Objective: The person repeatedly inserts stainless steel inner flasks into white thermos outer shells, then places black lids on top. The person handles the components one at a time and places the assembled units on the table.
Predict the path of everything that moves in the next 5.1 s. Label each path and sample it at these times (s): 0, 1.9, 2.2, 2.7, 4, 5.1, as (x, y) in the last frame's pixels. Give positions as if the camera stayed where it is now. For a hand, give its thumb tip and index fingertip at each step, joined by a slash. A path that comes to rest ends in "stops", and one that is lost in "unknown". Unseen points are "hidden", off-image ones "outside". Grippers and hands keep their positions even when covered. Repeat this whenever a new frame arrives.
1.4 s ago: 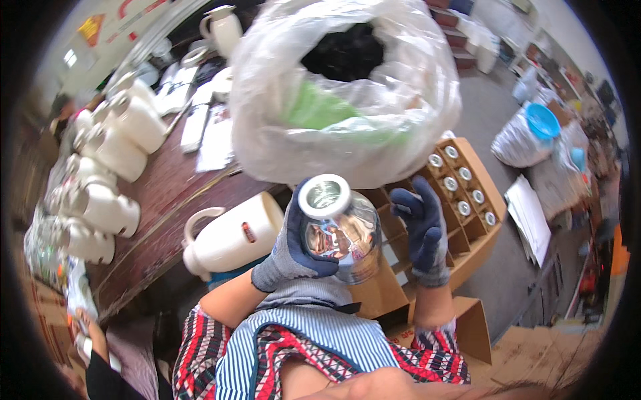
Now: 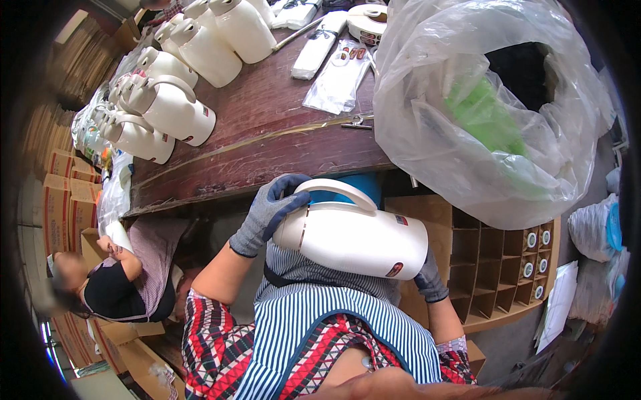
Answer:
white thermos shell with handle: (353, 240) (245, 211) (259, 226) (279, 268) (275, 260) (170, 233)
shiny silver inner flask: hidden (244, 218) (272, 228) (314, 271) (326, 273) hidden
round black lid: hidden hidden (522, 69) (301, 190) (297, 180) (236, 218)
left hand: (308, 195)/(309, 183) (305, 195)/(316, 194) (279, 214)/(290, 208) (289, 194)/(308, 193) (291, 204)/(297, 195) (235, 198)/(252, 193)
right hand: (394, 257)/(400, 234) (510, 76)/(515, 73) (522, 100)/(521, 83) (324, 212)/(308, 191) (302, 177)/(309, 160) (256, 282)/(220, 220)

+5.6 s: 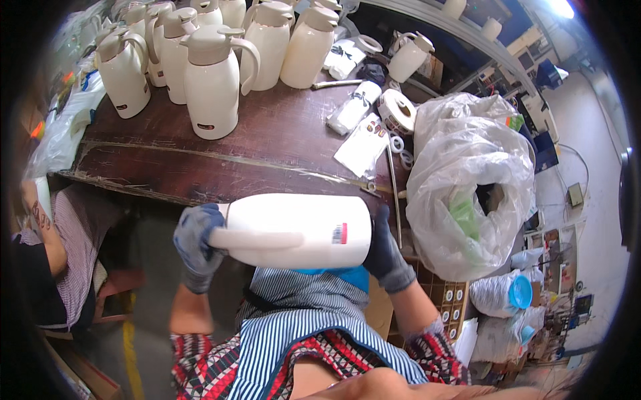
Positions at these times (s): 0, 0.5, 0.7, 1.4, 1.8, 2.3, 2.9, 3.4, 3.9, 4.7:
white thermos shell with handle: (292, 231) (323, 248) (327, 247) (337, 259) (290, 238) (319, 256) (265, 249) (273, 248) (156, 140) (154, 124)
round black lid: (372, 235) (398, 253) (398, 255) (395, 269) (341, 229) (375, 255) (306, 241) (329, 242) hidden hidden
small metal T-shaped key: (370, 188) (370, 188) (370, 188) (370, 188) (370, 188) (370, 188) (361, 225) (338, 238) hidden hidden
white thermos shell with handle: (265, 48) (265, 48) (265, 48) (265, 48) (265, 48) (265, 48) (265, 48) (265, 48) (265, 48) (251, 54)
left hand: (225, 225)/(222, 214) (254, 234)/(247, 218) (261, 222)/(253, 211) (276, 242)/(267, 221) (222, 236)/(216, 230) (261, 239)/(257, 231) (216, 238)/(214, 235) (214, 238)/(212, 231) (128, 107)/(133, 98) (260, 13)/outside
right hand: (379, 209)/(347, 209) (385, 243)/(389, 206) (402, 240)/(390, 214) (413, 257)/(389, 222) (347, 225)/(342, 211) (354, 254)/(366, 221) (357, 238)/(354, 226) (336, 238)/(333, 229) (364, 200)/(362, 190) (361, 233)/(369, 216)

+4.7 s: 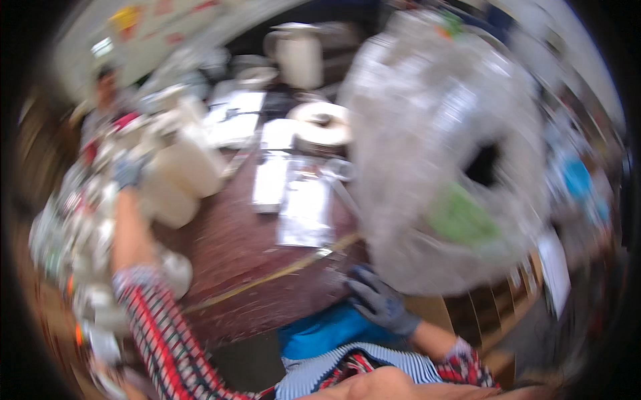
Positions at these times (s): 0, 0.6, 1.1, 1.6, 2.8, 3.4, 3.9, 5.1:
white thermos shell with handle: (162, 192) (322, 322) (367, 334) (367, 334) (357, 355) (368, 352) (373, 360) (271, 376)
shiny silver inner flask: hidden (510, 281) (522, 277) (492, 308) (417, 324) hidden hidden (266, 377)
left hand: (141, 153)/(127, 140) (279, 325)/(258, 286) (314, 313)/(309, 282) (493, 339)/(489, 274) (305, 342)/(298, 320) (322, 338)/(317, 319) (330, 351)/(329, 329) (291, 330)/(294, 324)
right hand: (353, 303)/(351, 283) (505, 284)/(517, 273) (530, 279)/(537, 269) (530, 345)/(551, 289) (417, 339)/(410, 306) (404, 355)/(398, 330) (410, 370)/(401, 344) (471, 155)/(478, 148)

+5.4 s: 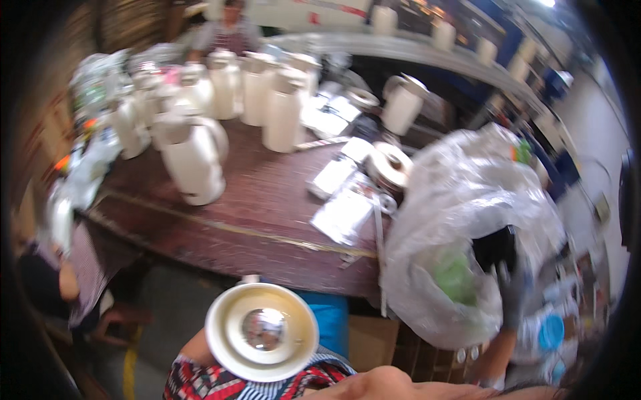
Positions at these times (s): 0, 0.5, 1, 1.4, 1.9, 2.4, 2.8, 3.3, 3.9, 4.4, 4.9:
white thermos shell with handle: (261, 331) (278, 328) (274, 329) (275, 332) (275, 335) (275, 335) (279, 329) (266, 294) (251, 308) (259, 317) (261, 341)
shiny silver inner flask: (262, 329) (278, 326) (278, 328) (277, 329) (280, 333) (278, 334) (288, 333) (285, 288) hidden hidden hidden
round black lid: (496, 250) (276, 276) (274, 272) (277, 276) (283, 273) (280, 269) (288, 265) (292, 282) (300, 318) (324, 336) (306, 362)
left hand: (268, 304)/(275, 303) (267, 279)/(269, 283) (263, 279)/(265, 283) (269, 288)/(271, 289) (268, 282)/(274, 284) (266, 279)/(272, 280) (260, 277)/(266, 272) (231, 278)/(235, 272) (226, 266)/(234, 264) (208, 267)/(209, 258) (247, 287)/(252, 280)
right hand: (501, 261)/(509, 249) (290, 304)/(284, 296) (276, 289)/(278, 265) (266, 287)/(283, 264) (271, 282)/(295, 262) (271, 283)/(289, 262) (295, 270)/(309, 251) (301, 268)/(303, 247) (287, 355)/(294, 288) (309, 392)/(304, 335) outside/(276, 376)

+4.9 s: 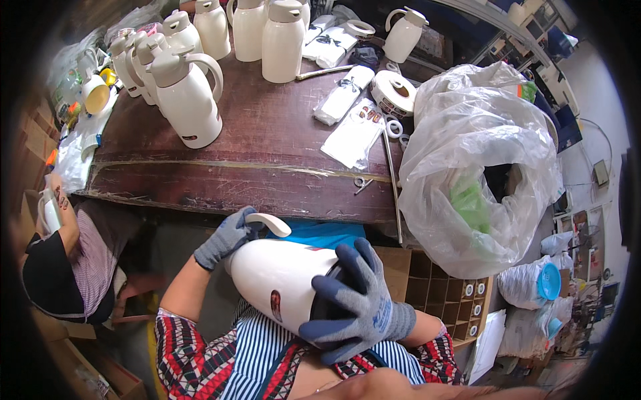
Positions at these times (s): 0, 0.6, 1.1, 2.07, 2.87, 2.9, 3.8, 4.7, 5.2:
small metal T-shaped key: (362, 184) (362, 184) (362, 184) (362, 184) (362, 184) (362, 184) (362, 184) (360, 213) (332, 217)
white thermos shell with handle: (285, 282) (308, 234) (319, 244) (315, 255) (333, 260) (336, 262) (294, 275) (278, 237) (274, 239)
round black lid: (335, 298) (384, 238) (383, 252) hidden (389, 272) (392, 274) (326, 302) (323, 219) (318, 228)
left hand: (258, 226)/(262, 218) (248, 245)/(242, 234) (258, 237)/(252, 224) (273, 256)/(272, 246) (282, 226)/(276, 221) (283, 228)/(277, 223) (267, 221)/(267, 220) (226, 228)/(226, 224) (221, 225)/(220, 223)
right hand: (329, 352)/(308, 320) (347, 245)/(350, 215) (379, 246)/(372, 220) (346, 263)/(344, 238) (382, 263)/(378, 230) (389, 258)/(382, 229) (306, 345)/(289, 301) (363, 222)/(361, 211) (335, 215)/(339, 220)

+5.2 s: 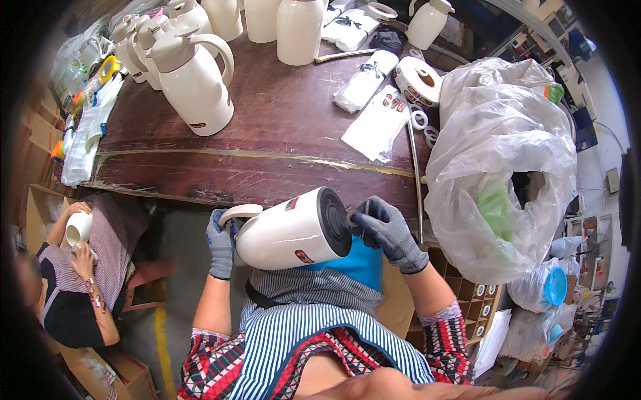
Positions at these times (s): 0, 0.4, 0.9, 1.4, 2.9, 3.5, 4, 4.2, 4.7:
small metal T-shaped key: (353, 216) (360, 226) (421, 238) hidden (365, 184) (365, 184) (369, 209) (349, 220) (350, 241)
white thermos shell with handle: (288, 232) (301, 232) (376, 262) (362, 278) (363, 288) (344, 279) (288, 231) (289, 234) (288, 246)
round black lid: (335, 222) (356, 228) (410, 246) (385, 282) (413, 297) (390, 288) (329, 212) (335, 223) (344, 245)
left hand: (232, 216)/(231, 214) (241, 217)/(240, 211) (374, 279)/(388, 230) (354, 316)/(387, 273) (313, 271)/(313, 258) (301, 251)/(298, 239) (239, 225)/(243, 209) (241, 223)/(248, 207) (239, 242)/(233, 213)
right hand: (357, 213)/(360, 218) (360, 221)/(367, 228) (410, 240)/(411, 245) (400, 296)/(395, 288) (413, 309)/(416, 263) (389, 278)/(388, 237) (375, 221)/(371, 204) (360, 225)/(360, 213) (348, 239)/(354, 237)

